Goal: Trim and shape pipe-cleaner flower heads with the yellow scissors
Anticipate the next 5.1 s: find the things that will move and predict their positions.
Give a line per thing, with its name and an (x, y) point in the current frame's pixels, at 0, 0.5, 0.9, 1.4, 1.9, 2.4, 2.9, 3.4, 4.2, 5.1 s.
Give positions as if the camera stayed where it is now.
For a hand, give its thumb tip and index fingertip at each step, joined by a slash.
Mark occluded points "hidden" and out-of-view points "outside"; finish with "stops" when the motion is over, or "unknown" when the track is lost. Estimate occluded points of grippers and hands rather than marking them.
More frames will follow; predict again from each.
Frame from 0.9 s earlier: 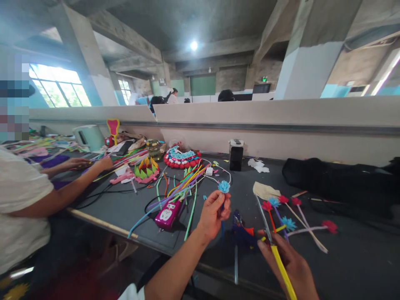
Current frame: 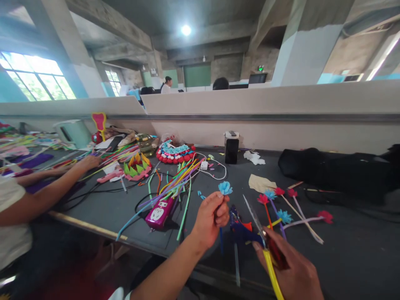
scissors with yellow and red handles: (266, 247) (265, 250) (265, 251) (265, 250) (266, 252) (266, 254) (262, 249) (261, 249) (265, 254) (269, 256)
light blue flower with blue stem: (225, 191) (233, 198) (235, 200) (237, 203) (239, 204) (240, 205) (238, 203) (238, 202) (244, 208) (246, 212)
left hand: (224, 195)/(227, 201) (233, 204)/(236, 210) (236, 206)/(239, 213) (240, 210)/(243, 216) (243, 213)/(245, 214) (243, 214)/(245, 217) (242, 211)/(242, 214) (241, 210)/(242, 213) (248, 219)/(249, 218) (249, 222)/(251, 222)
right hand: (258, 245)/(262, 232) (259, 246)/(262, 231) (261, 247)/(262, 233) (261, 248)/(263, 233) (263, 250)/(263, 234) (264, 253)/(259, 237) (257, 249)/(254, 233) (257, 245)/(253, 235) (259, 246)/(259, 234) (262, 249)/(263, 235)

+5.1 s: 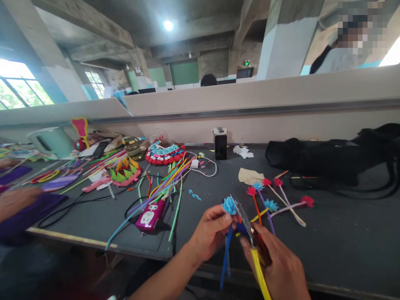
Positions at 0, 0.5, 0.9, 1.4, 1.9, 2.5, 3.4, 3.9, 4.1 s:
scissors with yellow and red handles: (254, 247) (253, 246) (253, 246) (253, 246) (254, 249) (261, 244) (251, 237) (251, 235) (250, 233)
light blue flower with blue stem: (230, 208) (230, 209) (231, 209) (231, 209) (233, 211) (226, 204) (217, 202) (215, 200) (215, 197)
left hand: (233, 217)/(235, 217) (233, 218)/(236, 219) (234, 219)/(237, 219) (234, 220)/(237, 220) (235, 222)/(238, 221) (228, 212)/(231, 217) (216, 205)/(216, 218) (213, 205)/(212, 219) (214, 201)/(218, 212)
right hand: (247, 241)/(249, 228) (247, 242)/(249, 229) (246, 242)/(247, 230) (244, 243)/(246, 230) (247, 245)/(245, 233) (250, 240)/(254, 231) (249, 236)/(251, 224) (249, 239)/(252, 224) (252, 239)/(250, 219)

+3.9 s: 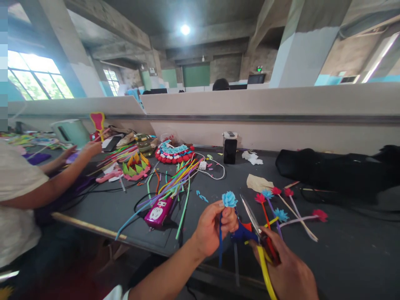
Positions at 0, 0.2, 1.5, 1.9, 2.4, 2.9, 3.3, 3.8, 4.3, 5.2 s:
scissors with yellow and red handles: (261, 242) (259, 240) (257, 240) (257, 240) (257, 240) (257, 240) (256, 242) (252, 239) (235, 223) (234, 225)
light blue flower with blue stem: (229, 202) (229, 199) (242, 210) (246, 215) (301, 202) (307, 197) (306, 193) (297, 194) stops
light blue flower with yellow stem: (280, 216) (280, 216) (280, 216) (280, 216) (280, 216) (280, 216) (280, 216) (280, 216) (280, 216) (300, 196)
left hand: (226, 206)/(225, 219) (228, 203)/(231, 214) (245, 219)/(241, 218) (247, 222)/(247, 221) (251, 221)/(253, 221) (259, 238)/(259, 238) (258, 258)/(264, 255) (247, 248)/(252, 249) (228, 222)/(238, 227) (237, 218)/(247, 221)
right hand: (258, 245)/(262, 230) (261, 245)/(259, 225) (240, 243)/(240, 243) (247, 243)/(248, 251) (288, 224)/(286, 236) (301, 217)/(307, 224) (298, 211)/(304, 215) (299, 205)/(305, 206) (295, 203)/(299, 203) (296, 197)/(303, 196)

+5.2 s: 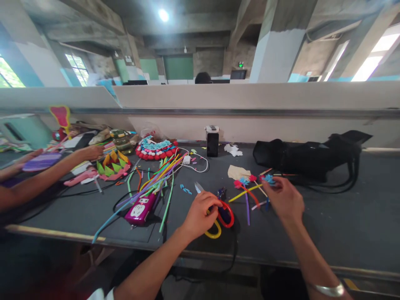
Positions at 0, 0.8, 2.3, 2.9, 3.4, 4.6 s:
scissors with yellow and red handles: (214, 212) (214, 212) (238, 213) (230, 221) stops
light blue flower with yellow stem: (267, 181) (212, 191) (198, 179) (198, 179) (200, 181) (201, 184)
left hand: (215, 207)/(224, 208) (210, 194)/(210, 196) (198, 184)/(198, 188) (198, 185)/(196, 187) (200, 187)/(197, 188) (202, 190)/(198, 191)
right hand: (265, 182)/(271, 181) (223, 201)/(228, 185) (227, 219)/(229, 205) (223, 225)/(225, 212) (224, 228)/(226, 215) (223, 231)/(223, 221)

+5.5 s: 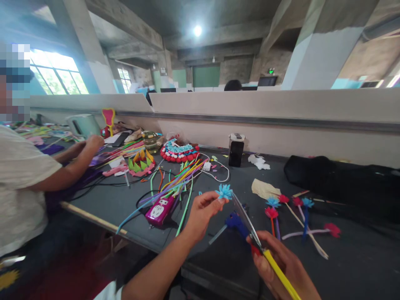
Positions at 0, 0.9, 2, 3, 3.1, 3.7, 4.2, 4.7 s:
scissors with yellow and red handles: (260, 247) (260, 250) hidden (264, 251) (264, 251) (263, 252) (263, 254) (264, 255)
light blue flower with yellow stem: (224, 193) (227, 196) (228, 197) (226, 196) (227, 196) (228, 197) stops
left hand: (224, 199)/(227, 202) (224, 201)/(225, 205) (228, 203)/(228, 210) (224, 199)/(224, 201) (224, 199)/(224, 201) (226, 202)/(227, 205) (229, 203)/(228, 208) (228, 203)/(227, 214)

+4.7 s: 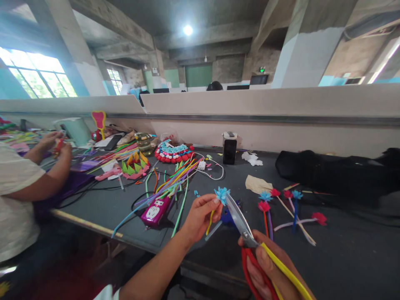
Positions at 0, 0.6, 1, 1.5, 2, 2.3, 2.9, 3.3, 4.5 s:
scissors with yellow and red handles: (254, 247) (260, 247) (262, 251) (259, 252) (259, 252) (259, 252) (259, 252) (259, 252) (254, 249)
left hand: (221, 200)/(219, 211) (219, 200)/(218, 206) (219, 199)/(218, 205) (221, 201)/(221, 204) (219, 201)/(221, 199) (222, 204)/(223, 201) (222, 206)/(223, 203) (220, 206)/(222, 206) (222, 207)/(222, 209)
right hand: (256, 244)/(240, 244) (257, 251)/(246, 240) (252, 259)/(249, 242) (249, 258)/(249, 242) (248, 259)/(249, 243) (248, 258)/(249, 242) (259, 260)/(245, 253) (266, 257)/(247, 254) (247, 254)/(252, 233)

